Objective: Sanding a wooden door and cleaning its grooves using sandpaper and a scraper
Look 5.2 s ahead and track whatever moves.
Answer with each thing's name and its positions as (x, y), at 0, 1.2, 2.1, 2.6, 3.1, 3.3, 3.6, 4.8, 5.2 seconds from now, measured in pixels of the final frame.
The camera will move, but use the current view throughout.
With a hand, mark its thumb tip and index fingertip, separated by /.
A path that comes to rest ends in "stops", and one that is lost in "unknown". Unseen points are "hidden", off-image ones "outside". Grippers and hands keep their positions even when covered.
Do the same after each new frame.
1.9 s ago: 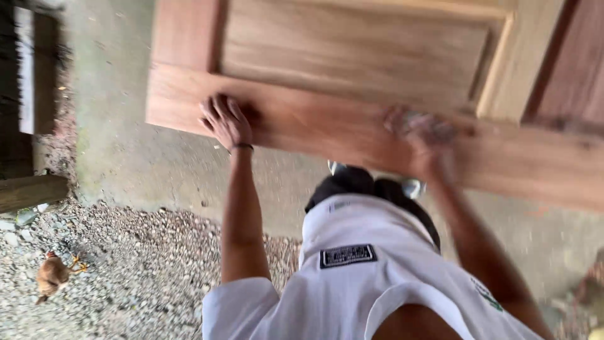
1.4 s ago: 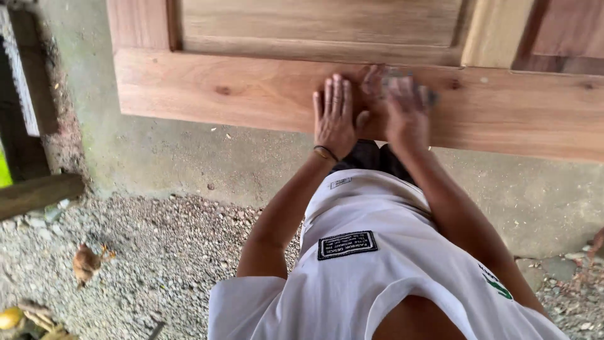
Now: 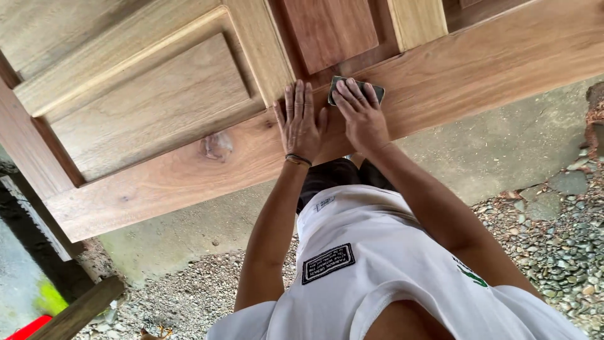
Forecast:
dark folded sandpaper: (357, 93) (410, 49) (575, 0) outside (518, 48) outside outside outside outside
left hand: (326, 108)/(309, 84) (325, 107)/(309, 81) (342, 102)/(327, 74) (442, 75)/(423, 43) (452, 69)/(428, 38) (450, 69)/(428, 40) (453, 66)/(434, 37) outside outside
right hand: (351, 110)/(339, 91) (405, 66)/(390, 47) (530, 34)/outside outside (517, 72)/(505, 46) outside outside outside outside

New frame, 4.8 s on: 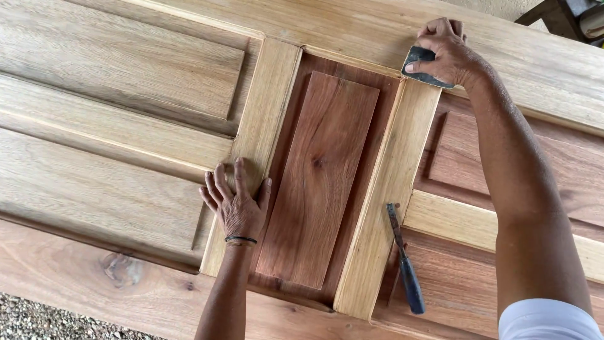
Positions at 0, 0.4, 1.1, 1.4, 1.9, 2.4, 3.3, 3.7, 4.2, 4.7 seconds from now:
dark folded sandpaper: (427, 68) (416, 66) (399, 71) (454, 57) (408, 69) (430, 65) (421, 75) (415, 75) (404, 72) (395, 59)
right hand: (408, 72)/(413, 56) (402, 79)/(403, 62) (391, 88)/(401, 75) (432, 62)/(428, 32) (398, 83)/(407, 70) (408, 72)/(416, 57) (401, 77)/(410, 63) (394, 81)/(404, 68) (387, 79)/(401, 72) (391, 52)/(406, 23)

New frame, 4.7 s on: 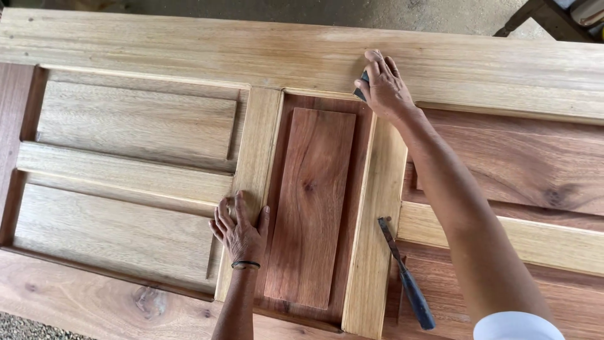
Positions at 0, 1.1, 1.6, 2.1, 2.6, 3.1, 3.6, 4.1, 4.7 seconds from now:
dark folded sandpaper: (366, 87) (513, 85) (560, 85) (495, 142) (448, 149) (512, 163) outside (537, 181) outside
left hand: (267, 208)/(239, 192) (268, 206)/(241, 191) (270, 200)/(243, 185) (267, 207)/(241, 192) (269, 206)/(242, 192) (272, 204)/(245, 191) (270, 205)/(244, 191) (270, 205)/(245, 193) (373, 208)/(365, 186)
right hand: (361, 82)/(369, 55) (503, 81)/(539, 57) (546, 78)/(581, 59) (503, 126)/(488, 108) (445, 133)/(438, 106) (478, 146)/(510, 123) (603, 152)/outside (493, 172)/(522, 144) outside

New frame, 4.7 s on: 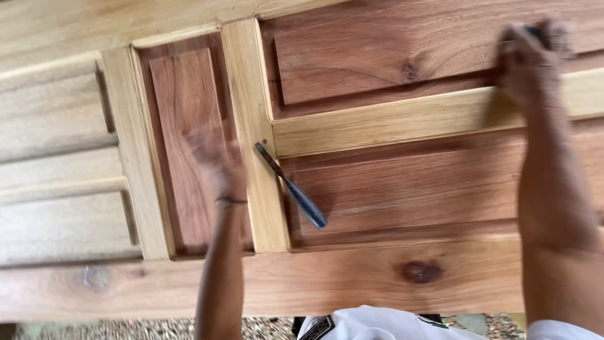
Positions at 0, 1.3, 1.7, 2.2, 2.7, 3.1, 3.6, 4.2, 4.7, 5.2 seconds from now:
dark folded sandpaper: (534, 40) (560, 35) (319, 60) (588, 36) (327, 50) outside (360, 58) (565, 26) outside (411, 143)
left hand: (236, 141)/(220, 121) (367, 116)/(346, 93) (347, 117)/(315, 109) (343, 115)/(320, 110) (344, 124)/(321, 113) (343, 114)/(328, 107) (340, 116)/(329, 105) (344, 113)/(334, 104) (339, 116)/(326, 104) (320, 200)/(286, 192)
right hand: (505, 48)/(500, 45) (526, 50)/(513, 44) (317, 84)/(291, 82) (575, 49)/(553, 53) (314, 81)/(298, 75) outside (347, 83)/(334, 75) (515, 44)/(518, 38) (594, 87)/(589, 63) (404, 163)/(388, 153)

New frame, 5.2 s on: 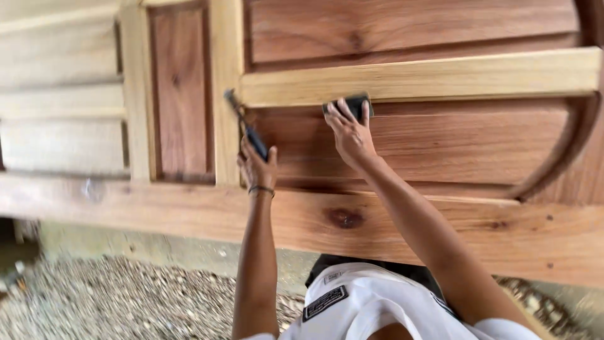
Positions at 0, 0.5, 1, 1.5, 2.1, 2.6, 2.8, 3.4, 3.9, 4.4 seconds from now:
dark folded sandpaper: (350, 107) (506, 116) (312, 128) (349, 152) (496, 196) (270, 188) (285, 185) outside outside outside
blue-handled chisel scraper: (247, 127) (219, 187) (187, 273) (240, 330) (256, 301) (257, 329) (245, 316) (280, 247) (364, 188) (362, 193)
left hand: (271, 149)/(242, 136) (230, 204)/(224, 199) (209, 272)/(205, 279) (252, 324)/(252, 333) (271, 299)/(268, 307) (271, 322)/(271, 333) (262, 311)/(262, 322) (312, 257)/(290, 259) (400, 210)/(375, 204) (395, 210)/(383, 212)
right hand: (343, 124)/(330, 113) (505, 117)/(495, 117) (311, 149)/(297, 138) (352, 170)/(332, 156) (481, 206)/(461, 189) (271, 204)/(259, 206) (291, 203)/(270, 200) (567, 261)/(577, 246) (587, 214)/(575, 197) outside/(600, 242)

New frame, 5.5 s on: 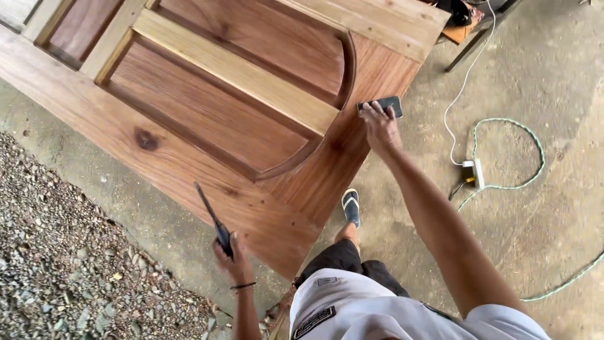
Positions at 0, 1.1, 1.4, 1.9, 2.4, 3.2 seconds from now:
dark folded sandpaper: (382, 108) (388, 38) (397, 58) (402, 54) outside hidden
blue-handled chisel scraper: (215, 222) outside outside outside outside hidden
left hand: (234, 235)/(227, 238) (430, 34)/(427, 4) (402, 56)/(388, 35) (401, 33)/(395, 38) outside (323, 176)/(317, 202)
right hand: (368, 118)/(360, 116) outside outside outside outside outside

